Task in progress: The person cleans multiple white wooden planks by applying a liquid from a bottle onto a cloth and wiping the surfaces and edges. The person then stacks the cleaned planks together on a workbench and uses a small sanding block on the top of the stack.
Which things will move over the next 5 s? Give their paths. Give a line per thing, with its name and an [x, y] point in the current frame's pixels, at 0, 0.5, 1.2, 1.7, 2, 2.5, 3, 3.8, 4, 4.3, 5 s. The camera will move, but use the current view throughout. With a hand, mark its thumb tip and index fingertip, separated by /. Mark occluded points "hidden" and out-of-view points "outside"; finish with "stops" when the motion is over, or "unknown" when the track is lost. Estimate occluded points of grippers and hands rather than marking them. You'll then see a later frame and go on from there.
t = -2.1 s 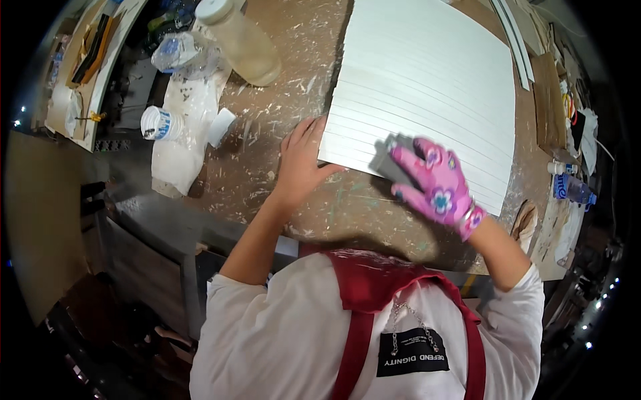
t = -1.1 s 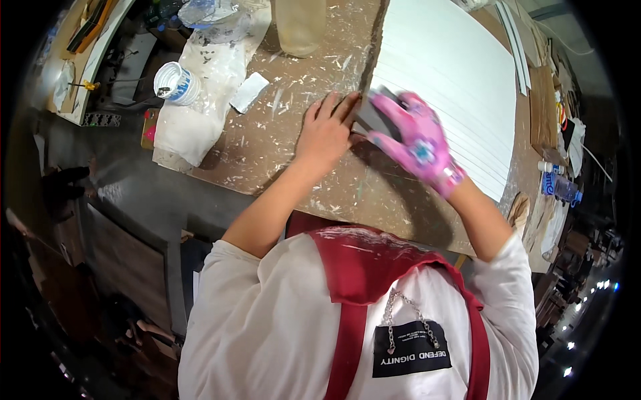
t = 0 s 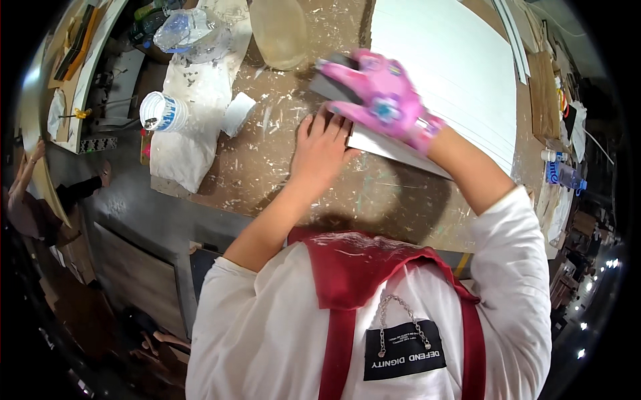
gray sanding block: [333, 82] [413, 76] [350, 39] [347, 39] [367, 54] [353, 40] [370, 19] [372, 35] [356, 9] [339, 2] [420, 34]
left hand: [355, 151]/[346, 117] [359, 151]/[343, 102] [377, 145]/[356, 97] [385, 119]/[361, 78] [388, 116]/[362, 77] [383, 117]/[359, 79] [377, 122]/[355, 80] [381, 97]/[357, 60] [382, 94]/[361, 56] [384, 98]/[363, 61] [386, 67]/[360, 35]
right hand: [344, 115]/[339, 72] [391, 107]/[390, 69] [361, 61]/[353, 28] [365, 48]/[354, 19] [378, 70]/[371, 39] [365, 55]/[361, 26] [369, 36]/[370, 10] [375, 55]/[375, 27] [357, 26]/[356, 2] [349, 17]/outside [418, 46]/[417, 17]

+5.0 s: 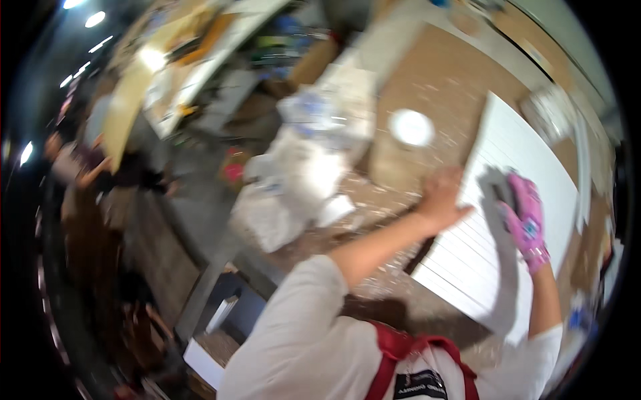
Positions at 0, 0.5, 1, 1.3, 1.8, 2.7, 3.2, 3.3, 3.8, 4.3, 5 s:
gray sanding block: [506, 190] [485, 157] [479, 130] [499, 154] [480, 111] [484, 80] [503, 95] [495, 100] [440, 97] [477, 94] [432, 110]
right hand: [500, 202]/[510, 171] [477, 164]/[486, 139] [474, 145]/[483, 122] [487, 153]/[496, 130] [474, 123]/[483, 102] [486, 91]/[493, 74] [497, 96]/[504, 80] [494, 104]/[500, 88] [451, 106]/[455, 91] [472, 108]/[480, 87] [438, 125]/[445, 105]

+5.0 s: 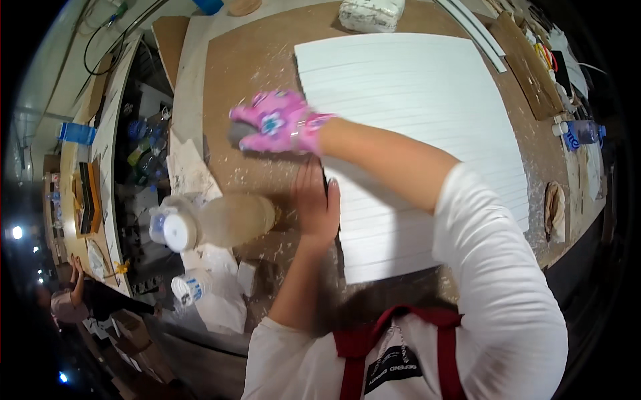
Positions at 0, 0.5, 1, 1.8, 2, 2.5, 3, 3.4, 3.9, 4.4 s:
gray sanding block: [241, 131] [516, 212] [333, 243] [491, 186] [485, 183] [482, 212] [347, 88] [334, 87] [352, 78] [420, 88]
left hand: [335, 182]/[317, 156] [318, 192]/[303, 164] [331, 253]/[321, 233] [384, 254]/[381, 215] [367, 260]/[357, 222] [479, 235]/[490, 193] [374, 111]/[360, 79] [361, 107]/[352, 77] [370, 103]/[364, 77] [405, 93]/[404, 67]
right hand: [254, 139]/[252, 110] [515, 218]/[526, 195] [345, 259]/[347, 229] [485, 210]/[492, 186] [484, 202]/[481, 187] [490, 222]/[494, 186] [501, 202]/[506, 177] [484, 131]/[486, 105] stops

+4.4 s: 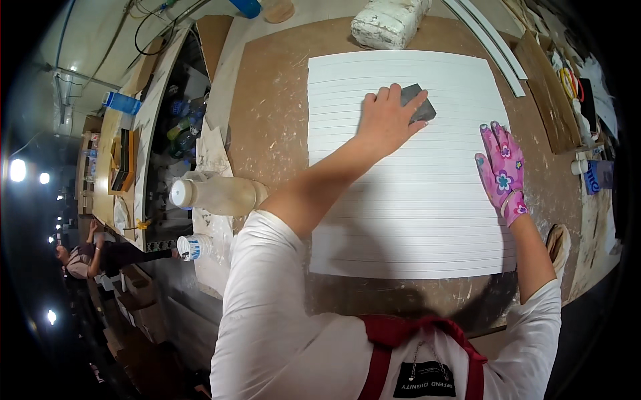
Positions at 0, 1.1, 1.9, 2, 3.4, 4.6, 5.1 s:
gray sanding block: [417, 104] [361, 78] [332, 75] [310, 75] [562, 203] stops
stained beige cloth: [558, 248] [558, 248] [558, 248] [558, 248] [558, 248] [555, 240] [392, 196]
left hand: [401, 108]/[402, 83] [362, 100]/[359, 75] [321, 79]/[307, 62] [315, 83]/[298, 66] [345, 261]/[350, 230] [375, 257]/[373, 218] [377, 176]/[376, 152]
right hand: [482, 154]/[487, 127] [482, 154]/[488, 128] [479, 153]/[485, 128] [476, 153]/[481, 128] [548, 227]/[569, 206] [527, 252]/[532, 241] [436, 248]/[461, 209]

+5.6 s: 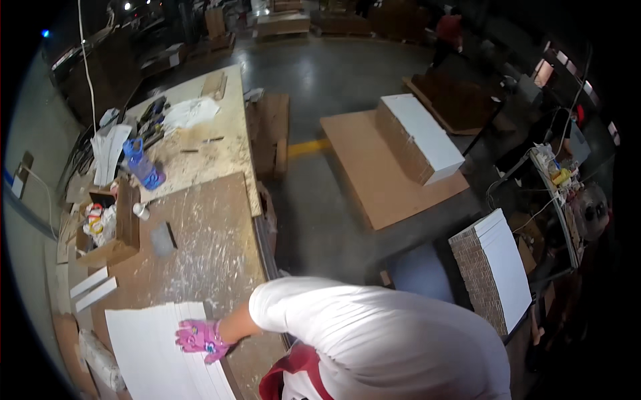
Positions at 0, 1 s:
right hand: [213, 361]/[183, 346] [184, 335]/[164, 327]

